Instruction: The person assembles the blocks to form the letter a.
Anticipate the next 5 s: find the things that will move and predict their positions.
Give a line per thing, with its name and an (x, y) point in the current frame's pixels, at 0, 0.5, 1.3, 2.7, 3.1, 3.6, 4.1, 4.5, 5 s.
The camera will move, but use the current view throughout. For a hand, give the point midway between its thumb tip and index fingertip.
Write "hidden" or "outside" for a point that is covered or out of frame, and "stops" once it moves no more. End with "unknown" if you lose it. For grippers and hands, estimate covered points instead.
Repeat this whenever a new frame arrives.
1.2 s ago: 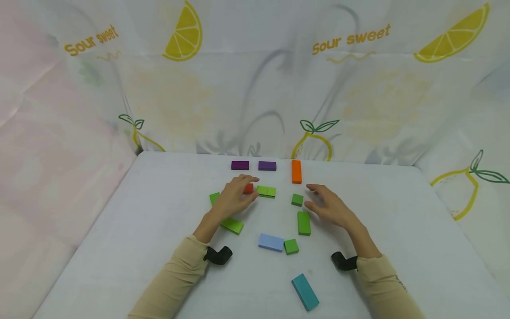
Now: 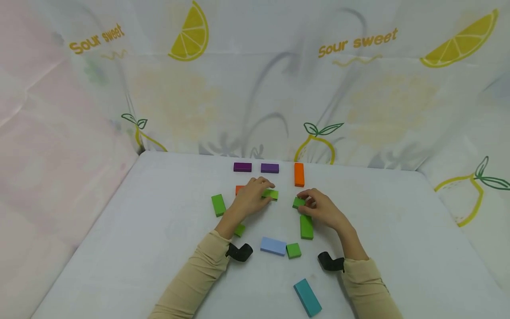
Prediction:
small green square block: (299, 203) (298, 202) (293, 198) (287, 199) stops
right hand: (295, 204) (294, 202) (289, 198) (282, 199) (282, 199) (283, 197) (298, 180) (300, 171) (295, 167)

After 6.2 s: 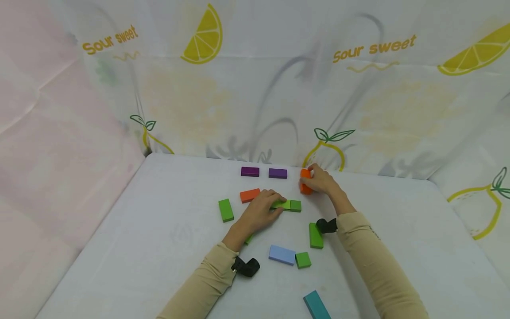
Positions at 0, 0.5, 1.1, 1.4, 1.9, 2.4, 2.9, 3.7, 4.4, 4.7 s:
long orange block: (305, 182) (303, 181) (301, 183) (299, 184) (297, 185) stops
right hand: (301, 174) (299, 174) (297, 176) (295, 178) (293, 180) (290, 181) (290, 182) (298, 192) (296, 199) (296, 199)

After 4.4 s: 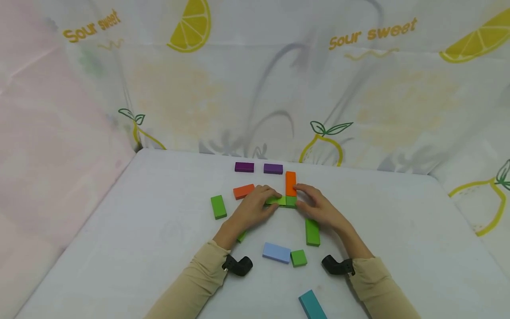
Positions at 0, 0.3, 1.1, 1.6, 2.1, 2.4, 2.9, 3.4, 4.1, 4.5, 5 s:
left hand: (276, 203) (276, 202) (276, 202) (277, 202) (277, 201) (278, 195) (252, 185) (247, 190) stops

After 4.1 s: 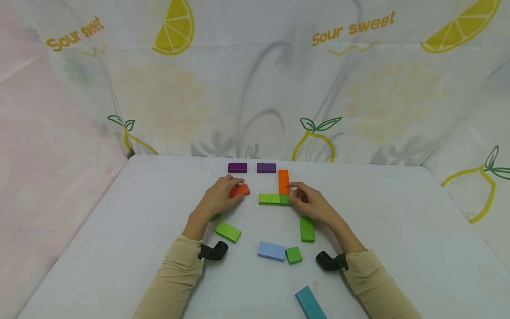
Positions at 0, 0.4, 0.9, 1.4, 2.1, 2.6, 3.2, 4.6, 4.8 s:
red-orange rectangular block: (240, 191) (240, 191) (240, 191) (241, 191) (245, 195) (247, 197) stops
left hand: (239, 190) (240, 190) (240, 190) (241, 191) (246, 195) (248, 197) stops

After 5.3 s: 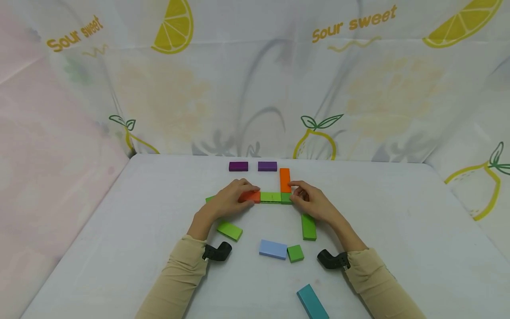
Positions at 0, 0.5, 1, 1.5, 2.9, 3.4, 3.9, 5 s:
left hand: (252, 198) (252, 190) (251, 173) (261, 167) (267, 166) stops

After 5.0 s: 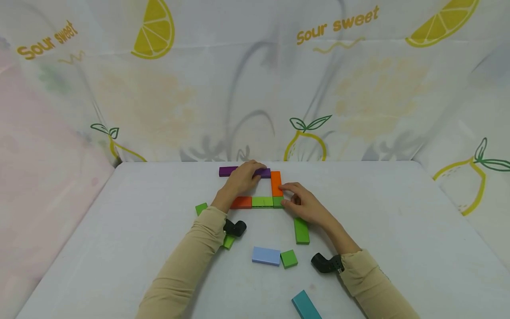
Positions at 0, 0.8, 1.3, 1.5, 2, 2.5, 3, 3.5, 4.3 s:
left hand: (259, 173) (259, 174) (257, 169) (248, 165) (228, 166) (225, 171) (225, 170) (226, 172) (229, 174)

